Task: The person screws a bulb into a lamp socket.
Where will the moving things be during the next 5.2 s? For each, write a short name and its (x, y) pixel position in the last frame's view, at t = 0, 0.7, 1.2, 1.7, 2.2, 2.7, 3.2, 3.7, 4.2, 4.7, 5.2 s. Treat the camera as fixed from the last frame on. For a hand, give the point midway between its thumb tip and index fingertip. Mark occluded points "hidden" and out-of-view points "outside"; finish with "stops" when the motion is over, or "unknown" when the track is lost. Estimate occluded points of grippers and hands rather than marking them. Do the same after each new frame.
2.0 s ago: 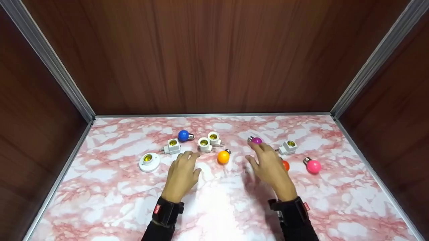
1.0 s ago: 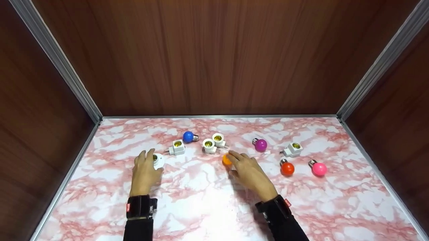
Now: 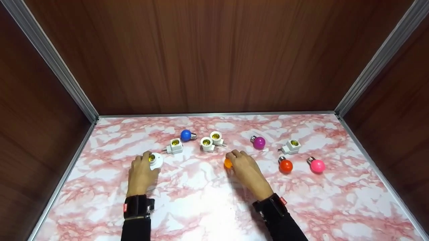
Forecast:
orange light bulb: (229, 163) (241, 152) (261, 146) (268, 139) (273, 138) (274, 139) (271, 140) (260, 144) (247, 151) (243, 154) (242, 155)
round white lamp socket: (155, 161) (171, 155) (188, 152) (193, 151) (196, 151) (197, 151) (199, 148) (208, 148) (218, 153) (223, 156) (224, 156)
left hand: (158, 158) (176, 152) (193, 149) (198, 149) (199, 150) (202, 150) (201, 146) (209, 146) (219, 150) (224, 153) (225, 154)
right hand: (232, 160) (244, 149) (263, 141) (274, 133) (277, 134) (278, 135) (273, 135) (264, 142) (251, 151) (246, 154) (245, 154)

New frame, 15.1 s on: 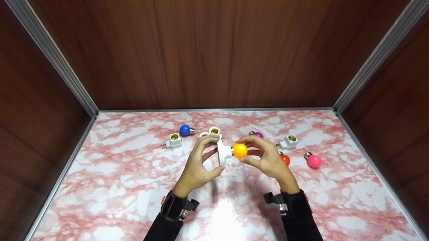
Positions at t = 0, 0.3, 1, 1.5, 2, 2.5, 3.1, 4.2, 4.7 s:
right hand: (242, 149) (242, 149) (242, 147) (242, 147) (241, 145) (242, 151) (243, 152) (246, 149) (254, 146)

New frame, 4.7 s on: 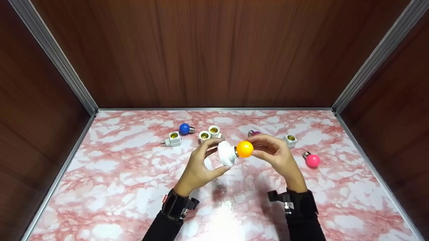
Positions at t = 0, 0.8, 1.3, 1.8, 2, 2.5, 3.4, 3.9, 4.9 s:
orange light bulb: (244, 149) (255, 164) (268, 181) (269, 187) stops
round white lamp socket: (227, 154) (241, 171) (254, 188) (260, 193) (262, 193) (266, 195) stops
red light bulb: (284, 159) (284, 159) (284, 159) (284, 159) (284, 159) (280, 160) (280, 157) (284, 150) (288, 151)
left hand: (230, 152) (245, 169) (256, 186) (261, 191) (263, 190) (264, 190) (212, 141) (186, 134) (174, 143)
right hand: (254, 145) (265, 156) (285, 149) (292, 150) (289, 152) (282, 155) (283, 153) (288, 146) (289, 150)

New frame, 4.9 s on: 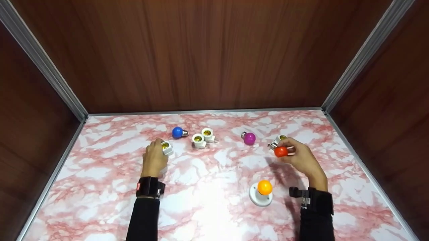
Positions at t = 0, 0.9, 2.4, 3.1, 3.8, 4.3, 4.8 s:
red light bulb: (280, 151) (275, 144) (251, 143) (244, 148) stops
white plug-in socket adapter: (166, 148) (183, 137) (219, 144) (225, 147) stops
left hand: (167, 147) (185, 137) (217, 139) (224, 142) stops
right hand: (282, 150) (277, 140) (256, 143) (248, 149) (248, 146) stops

